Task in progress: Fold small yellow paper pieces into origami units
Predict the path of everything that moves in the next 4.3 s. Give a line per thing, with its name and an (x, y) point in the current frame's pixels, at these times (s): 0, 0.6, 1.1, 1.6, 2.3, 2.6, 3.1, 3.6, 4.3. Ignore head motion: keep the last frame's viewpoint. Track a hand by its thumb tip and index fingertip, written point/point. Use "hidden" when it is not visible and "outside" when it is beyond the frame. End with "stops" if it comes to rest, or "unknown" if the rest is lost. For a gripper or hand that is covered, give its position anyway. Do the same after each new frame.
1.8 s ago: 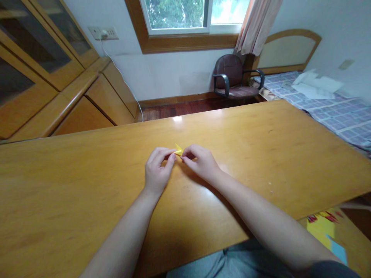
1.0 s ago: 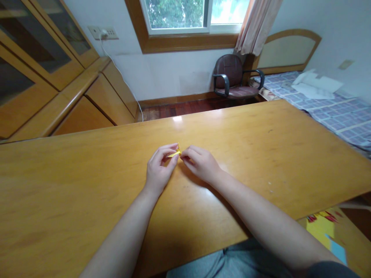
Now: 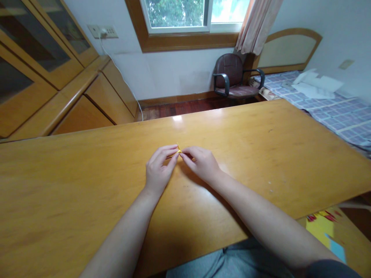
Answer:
small yellow folded paper: (179, 151) (179, 152) (179, 153) (180, 153) (179, 154) (178, 153) (180, 155) (180, 155) (181, 158)

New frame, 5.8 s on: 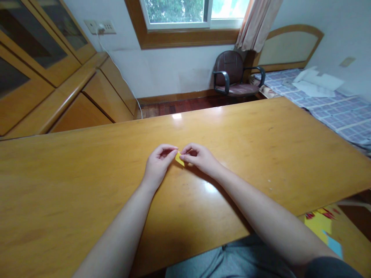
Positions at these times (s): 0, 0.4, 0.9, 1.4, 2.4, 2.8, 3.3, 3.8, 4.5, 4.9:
small yellow folded paper: (179, 158) (180, 154) (179, 153) (180, 151) (178, 151) (180, 154) (182, 156) (182, 157) (181, 152) (180, 152)
left hand: (177, 152)/(176, 150) (176, 152)/(174, 150) (182, 156)/(182, 155) (177, 152)/(177, 154) (175, 150)/(172, 149) (176, 152)/(177, 152) (178, 152)/(179, 153) (180, 154)/(179, 149) (180, 155)/(180, 154) (180, 154)/(180, 156)

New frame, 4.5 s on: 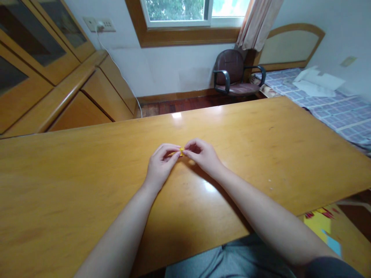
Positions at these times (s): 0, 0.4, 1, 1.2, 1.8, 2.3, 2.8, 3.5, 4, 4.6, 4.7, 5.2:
left hand: (180, 154)/(180, 153) (180, 153)/(180, 155) (179, 152)/(180, 154) (178, 153)/(179, 155) (178, 151)/(175, 149) (178, 150)/(175, 147) (179, 151)/(175, 151) (177, 150)/(174, 143) (178, 150)/(176, 147) (177, 150)/(175, 143) stops

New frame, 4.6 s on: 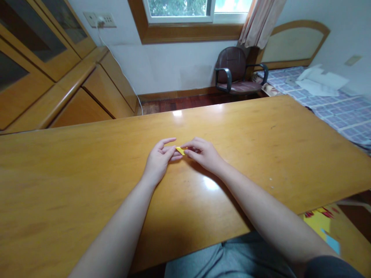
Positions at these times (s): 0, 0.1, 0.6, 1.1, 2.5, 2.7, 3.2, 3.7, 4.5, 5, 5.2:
left hand: (178, 147)/(175, 140) (178, 147)/(175, 140) (178, 147)/(177, 141) (181, 150)/(179, 146) (180, 149)/(177, 148) (179, 148)/(176, 148) (180, 148)/(176, 149) (179, 148)/(174, 147) (180, 148)/(177, 142) stops

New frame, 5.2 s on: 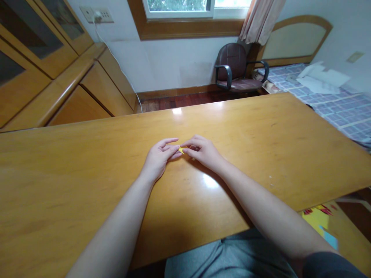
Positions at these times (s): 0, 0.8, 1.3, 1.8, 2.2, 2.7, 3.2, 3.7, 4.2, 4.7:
left hand: (180, 148)/(178, 140) (179, 145)/(177, 144) (181, 147)/(180, 150) (177, 144)/(177, 147) (176, 143)/(175, 147) (178, 145)/(178, 149) (181, 148)/(181, 148) (179, 146)/(180, 148) (179, 144)/(178, 146) (180, 146)/(178, 146)
right hand: (184, 150)/(181, 149) (185, 146)/(187, 147) (184, 148)/(186, 148) (187, 145)/(186, 140) (189, 142)/(190, 136) (187, 144)/(185, 141) (185, 146)/(183, 142) stops

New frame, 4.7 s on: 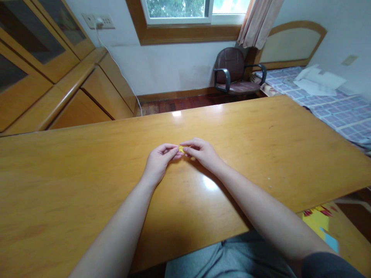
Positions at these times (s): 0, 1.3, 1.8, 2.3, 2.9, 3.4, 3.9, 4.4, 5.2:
right hand: (185, 150)/(181, 147) (186, 147)/(188, 144) (184, 150)/(185, 146) (183, 151)/(185, 153) stops

